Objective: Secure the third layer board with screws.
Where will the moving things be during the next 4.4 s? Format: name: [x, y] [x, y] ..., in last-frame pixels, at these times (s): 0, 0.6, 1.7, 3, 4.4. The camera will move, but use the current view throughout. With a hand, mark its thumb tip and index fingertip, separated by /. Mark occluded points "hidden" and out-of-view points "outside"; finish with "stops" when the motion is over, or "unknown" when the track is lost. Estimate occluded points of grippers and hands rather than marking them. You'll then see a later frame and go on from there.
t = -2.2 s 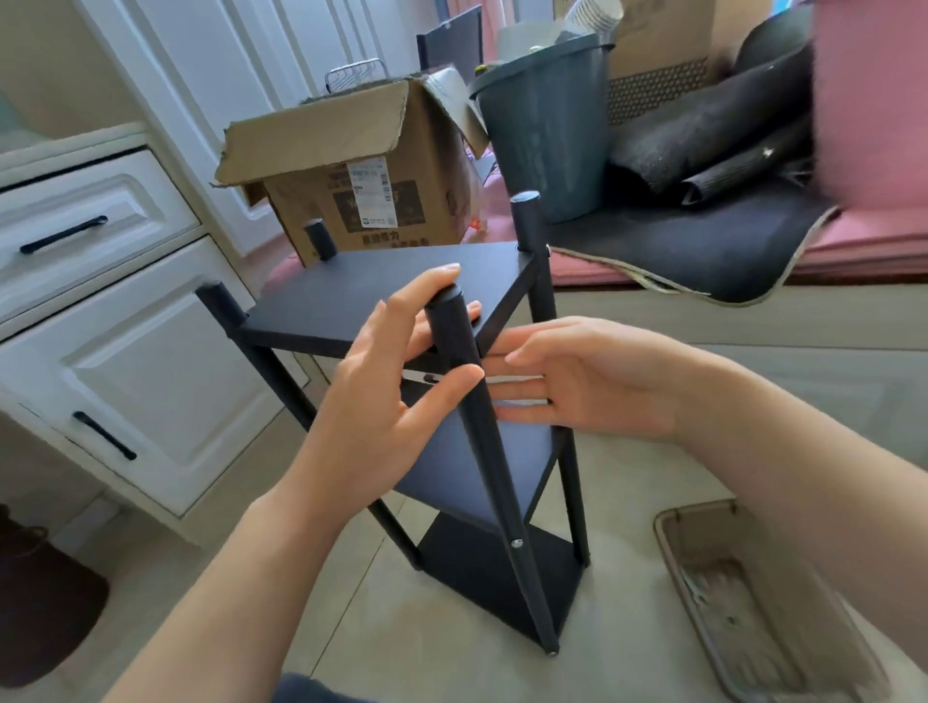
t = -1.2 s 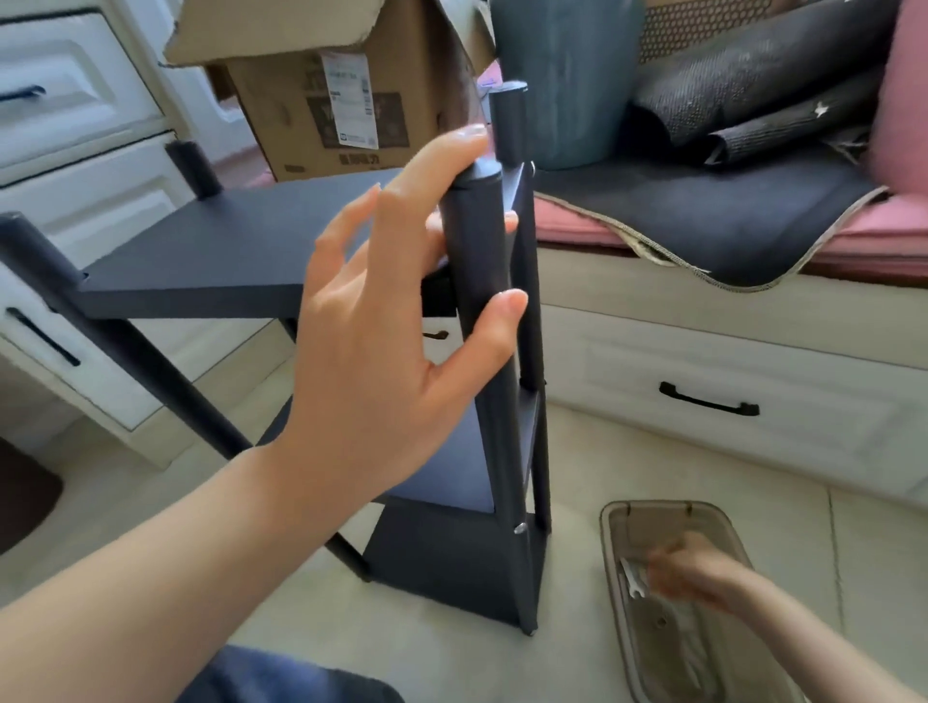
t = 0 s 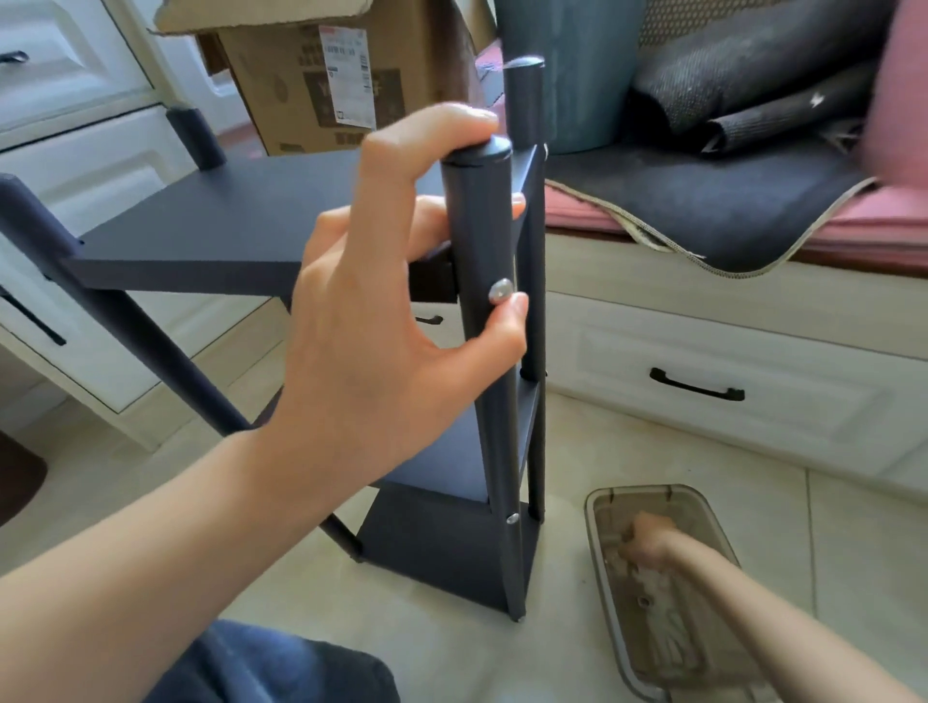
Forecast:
black three-tier shelf rack: [406, 384] [254, 456] [180, 454] [137, 483] [181, 476]
small silver wrench: [606, 526] [582, 413] hidden hidden hidden
left hand: [521, 291]/[479, 140] [461, 398]/[416, 200] [336, 451]/[405, 362] [319, 438]/[356, 403] [336, 433]/[384, 397]
right hand: [614, 545]/[628, 560] [597, 382]/[586, 419] [446, 398]/[422, 368] [441, 370]/[449, 414] [448, 398]/[420, 393]

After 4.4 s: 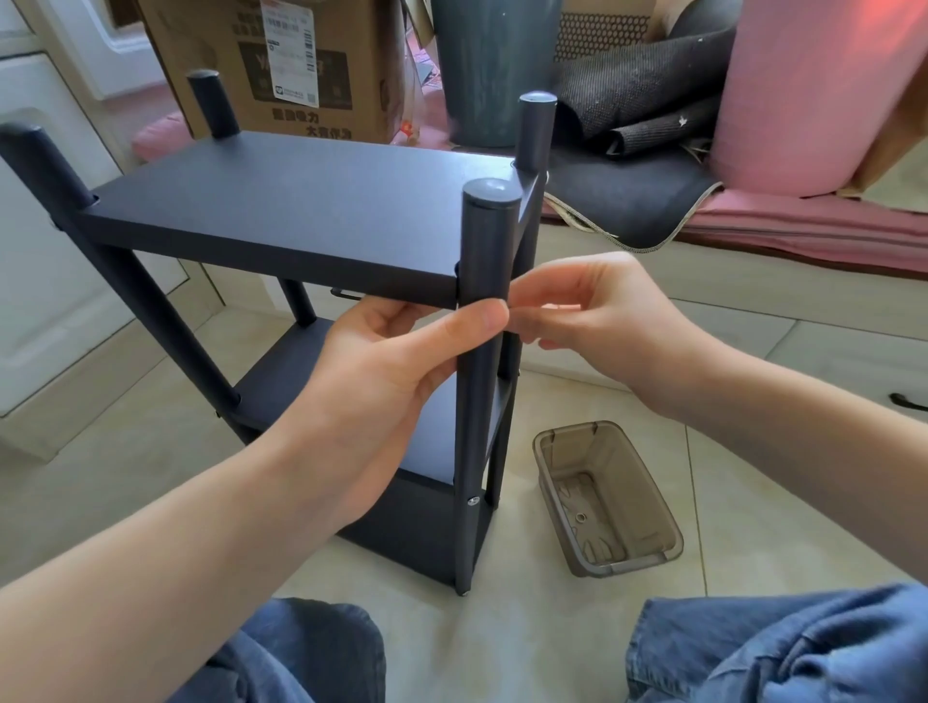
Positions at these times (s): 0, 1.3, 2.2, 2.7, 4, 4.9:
left hand: [495, 310]/[509, 294] [489, 305]/[487, 282] [491, 307]/[494, 285] [491, 310]/[502, 292] [494, 315]/[483, 295] [507, 359]/[488, 312]
right hand: [497, 319]/[489, 310] [474, 331]/[452, 307] [490, 319]/[484, 309] [474, 330]/[458, 311] [488, 332]/[490, 328] [560, 215]/[540, 212]

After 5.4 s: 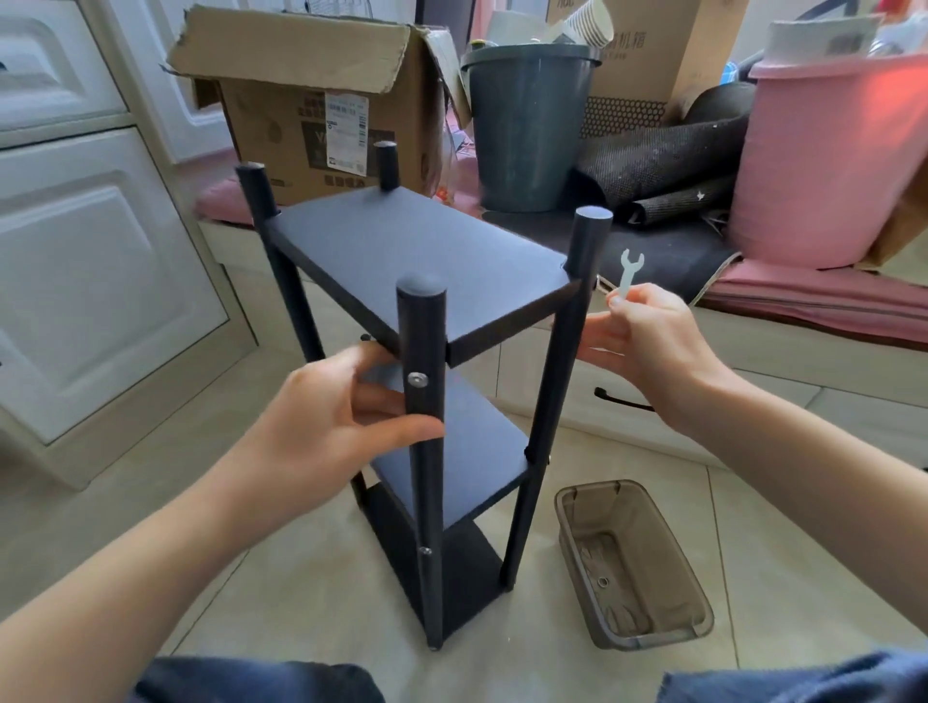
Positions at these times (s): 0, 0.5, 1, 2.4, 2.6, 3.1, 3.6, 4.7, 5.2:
black three-tier shelf rack: [435, 406] [439, 402] [467, 405] [473, 416] stops
small silver wrench: [628, 275] [591, 267] [512, 312] [479, 381] [473, 377] hidden hidden [473, 377] [483, 374]
left hand: [439, 433]/[432, 374] [341, 367]/[336, 297] [325, 298]/[283, 213] [463, 375]/[461, 304] stops
right hand: [611, 298]/[601, 299] [583, 290]/[579, 303] [511, 342]/[498, 348] [498, 389]/[490, 385] [482, 385]/[478, 383] [459, 392]/[450, 391] [448, 388]/[438, 387] [483, 387]/[473, 379] [445, 393]/[440, 385]

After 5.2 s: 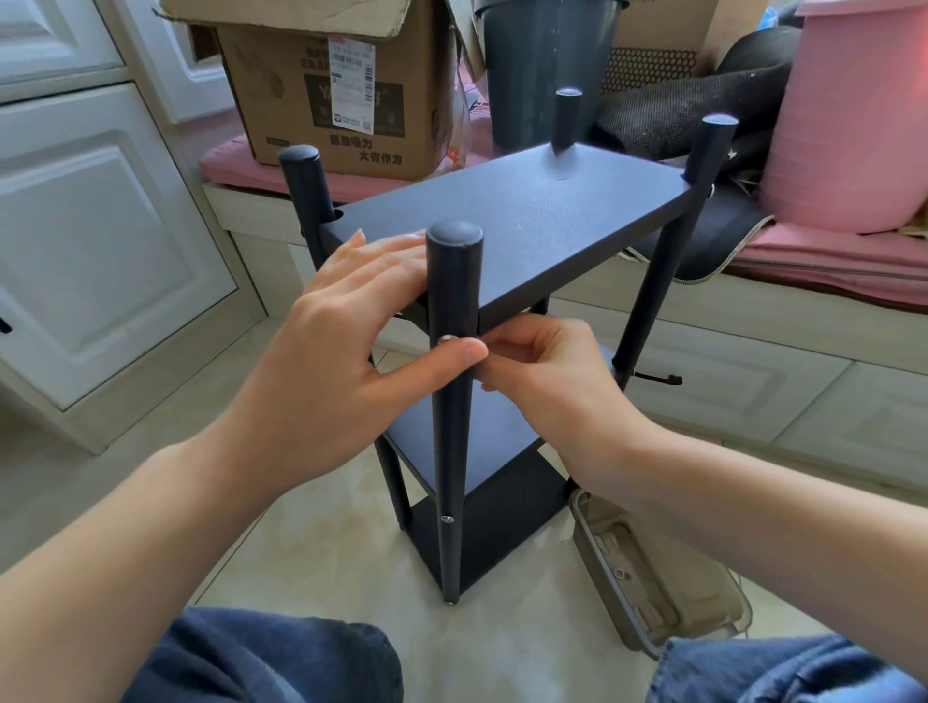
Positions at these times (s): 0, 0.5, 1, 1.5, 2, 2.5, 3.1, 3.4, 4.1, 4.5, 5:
small silver wrench: [495, 335] [505, 331] [515, 328] [508, 324] hidden hidden [502, 337] [506, 324] [508, 328] [503, 330] [514, 334]
right hand: [455, 355]/[449, 346] [472, 350]/[461, 340] [519, 343]/[513, 328] [508, 330]/[502, 318] [473, 339]/[466, 327] [447, 344]/[440, 335] [509, 343]/[499, 329] [510, 330]/[499, 312] [513, 335]/[507, 313] [509, 342]/[499, 317] [526, 346]/[528, 331]

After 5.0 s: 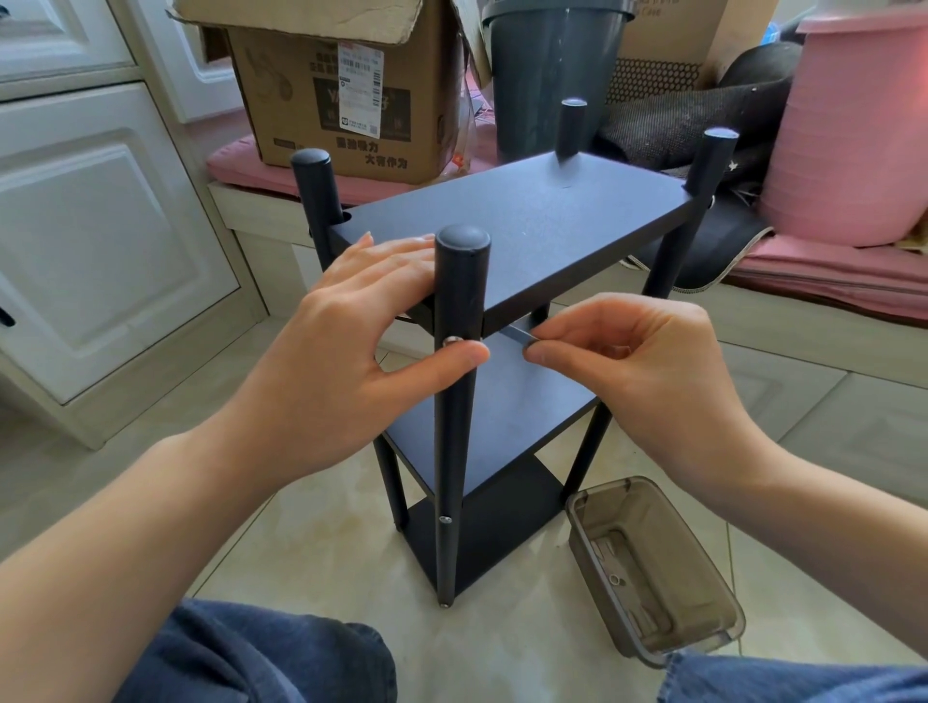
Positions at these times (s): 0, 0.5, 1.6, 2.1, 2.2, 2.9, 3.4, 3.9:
black three-tier shelf rack: [487, 381] [491, 381] [478, 360] [468, 346] [466, 345] [456, 356] [439, 368] [432, 367]
small silver wrench: [518, 338] [491, 345] [570, 316] [694, 242] [687, 241] [644, 276] [582, 293] [537, 293]
left hand: [478, 337]/[473, 261] [478, 338]/[473, 263] [388, 295]/[364, 180] [315, 273]/[287, 142] [360, 296]/[374, 199] [396, 345]/[410, 214] [423, 266]/[371, 160] [406, 312]/[411, 193]
right hand: [529, 350]/[531, 335] [489, 364]/[496, 349] [594, 333]/[585, 334] [692, 276]/[673, 264] [687, 276]/[673, 262] [657, 305]/[638, 296] [601, 317]/[591, 326] [543, 323]/[542, 319]

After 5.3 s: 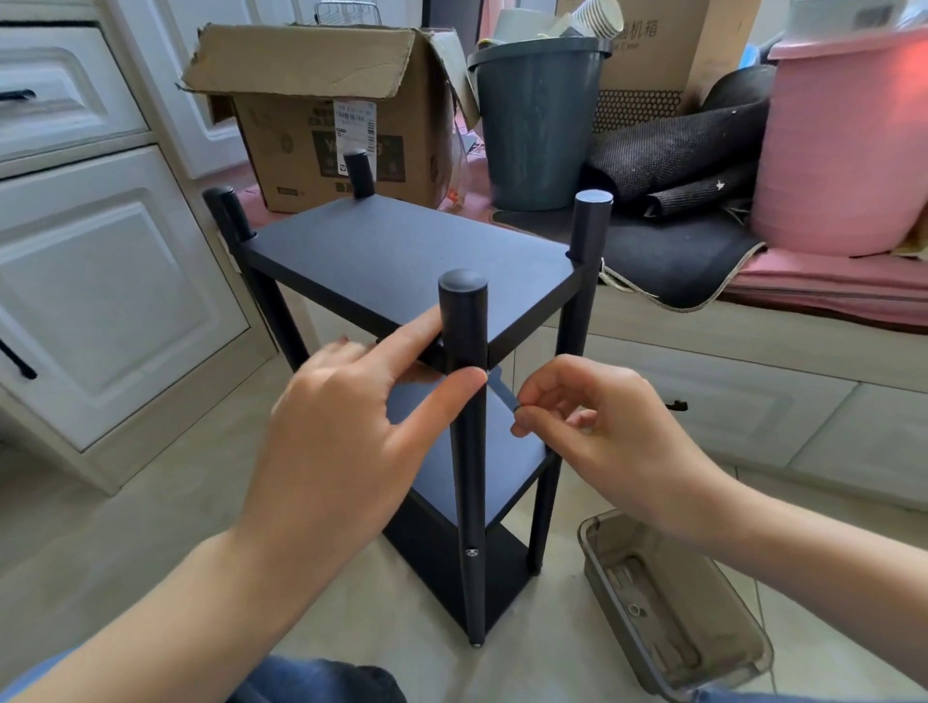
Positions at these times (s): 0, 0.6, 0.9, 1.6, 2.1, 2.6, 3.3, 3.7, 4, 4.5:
small silver wrench: [503, 393] [502, 391] [504, 387] [507, 374] [507, 368] [509, 369] [513, 370] [515, 363] [506, 370] hidden
right hand: [515, 412]/[517, 411] [519, 402]/[514, 400] [522, 401]/[517, 396] [523, 385]/[522, 382] [514, 380]/[510, 375] [478, 395]/[476, 390] [524, 381]/[518, 378] [518, 370]/[514, 368] [514, 379]/[508, 375] [484, 398]/[480, 394]

